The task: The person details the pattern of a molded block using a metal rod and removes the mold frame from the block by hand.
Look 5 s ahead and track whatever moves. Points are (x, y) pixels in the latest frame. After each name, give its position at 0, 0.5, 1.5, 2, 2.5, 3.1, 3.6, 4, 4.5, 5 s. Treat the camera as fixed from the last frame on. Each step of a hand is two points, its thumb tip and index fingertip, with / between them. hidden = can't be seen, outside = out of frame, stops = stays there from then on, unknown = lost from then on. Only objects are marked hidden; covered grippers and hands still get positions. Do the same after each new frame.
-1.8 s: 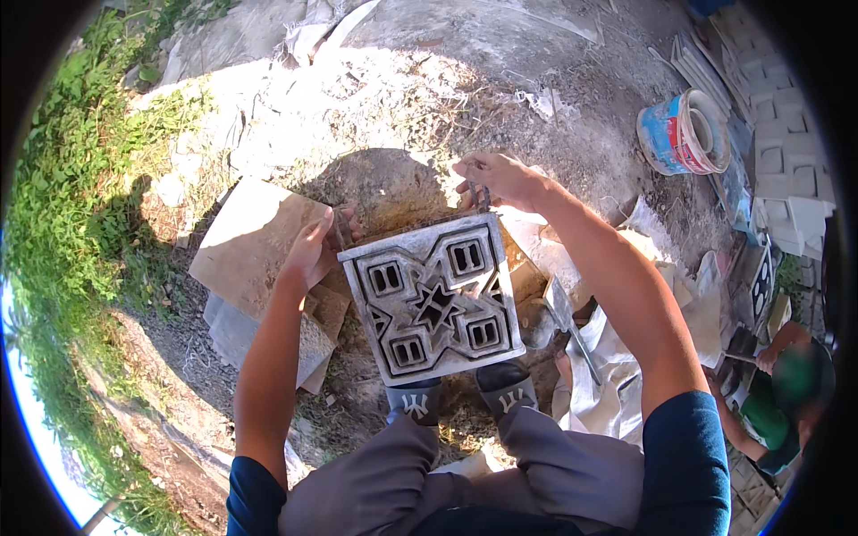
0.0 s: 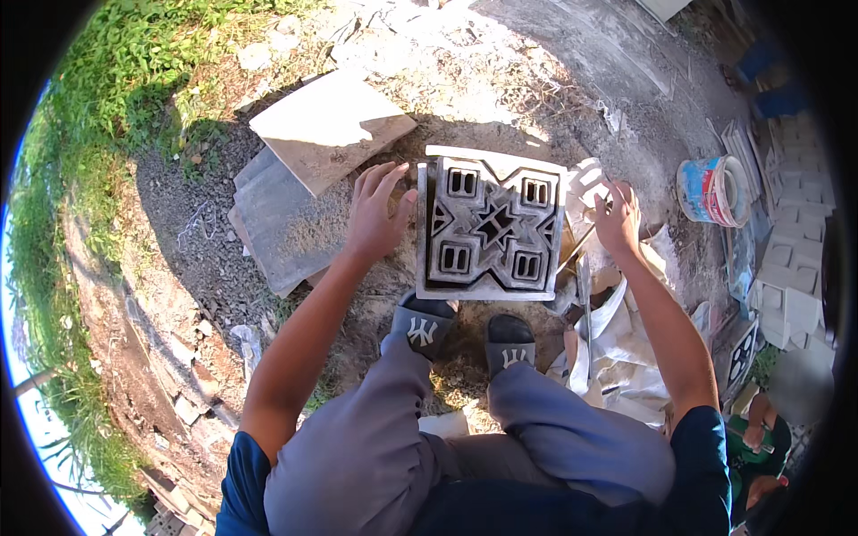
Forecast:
L-shaped metal mold frame half with clamp rod: (463, 295) (443, 293) (458, 291) (456, 301) (447, 314) (438, 321) (437, 317) (432, 312) (429, 306) (433, 324)
left hand: (413, 195)/(404, 166) (432, 205)/(420, 179) (423, 196)/(420, 177) (421, 206)/(413, 187) (413, 218)/(412, 198) (405, 232)/(404, 212) (404, 236)/(404, 213) (400, 243)/(402, 233) (402, 240)/(402, 216) (408, 269)/(406, 238)
right hand: (598, 197)/(605, 183) (551, 278)/(555, 269) (532, 296)/(544, 289) (529, 308)/(541, 297) (513, 328)/(524, 317) (504, 337)/(517, 326) (502, 336)/(513, 324) (499, 336)/(513, 318) (498, 301)/(510, 295) (491, 334)/(508, 316)

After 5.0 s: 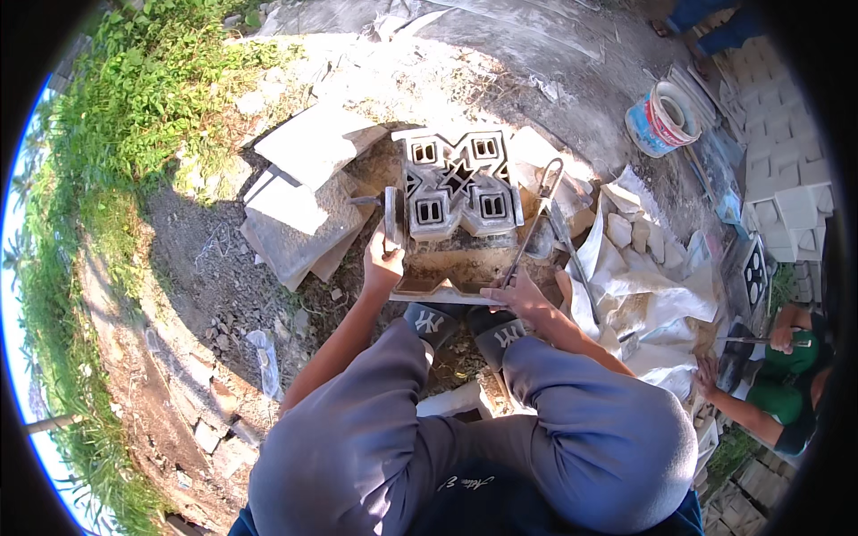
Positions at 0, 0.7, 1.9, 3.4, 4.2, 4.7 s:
L-shaped metal mold frame half with clamp rod: (429, 295) (411, 294) (270, 249) (266, 231) stops
left hand: (399, 252)/(392, 225) (375, 254)/(363, 228) (238, 237)/(226, 218) (386, 118)/(379, 103) (394, 148)/(396, 145) (394, 149)/(394, 149)
right hand: (484, 291)/(499, 275) (495, 293)/(514, 269) (305, 214)/(333, 196) (511, 116)/(510, 114) (502, 145)/(504, 143) (503, 140)/(504, 140)

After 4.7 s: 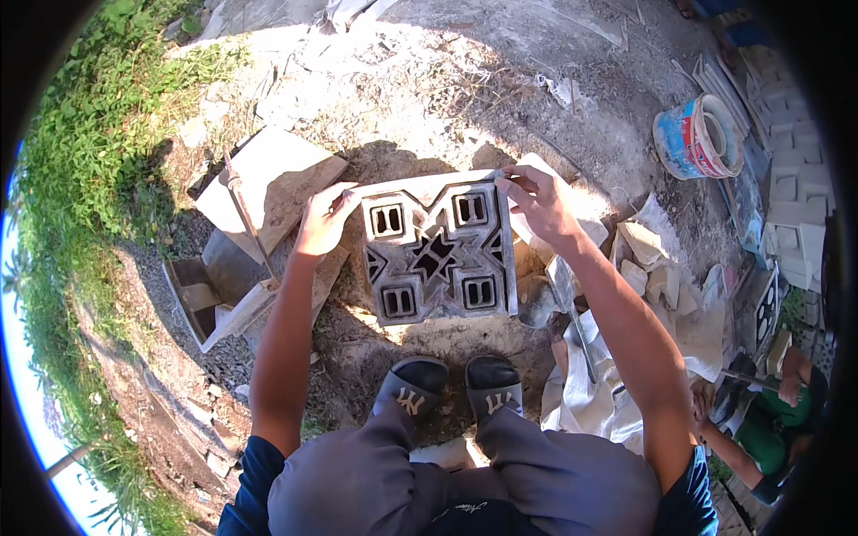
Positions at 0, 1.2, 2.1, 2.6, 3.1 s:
L-shaped metal mold frame half: (459, 178) (456, 164) (457, 120) (464, 124) (460, 114)
left hand: (357, 194)/(359, 189) (360, 174)/(364, 169) (369, 140)/(372, 138) (370, 145)/(368, 143) (377, 141)/(370, 135)
right hand: (501, 182)/(502, 174) (504, 162)/(507, 158) (506, 123)/(511, 111) (523, 186)/(523, 174) (521, 161)/(525, 171)

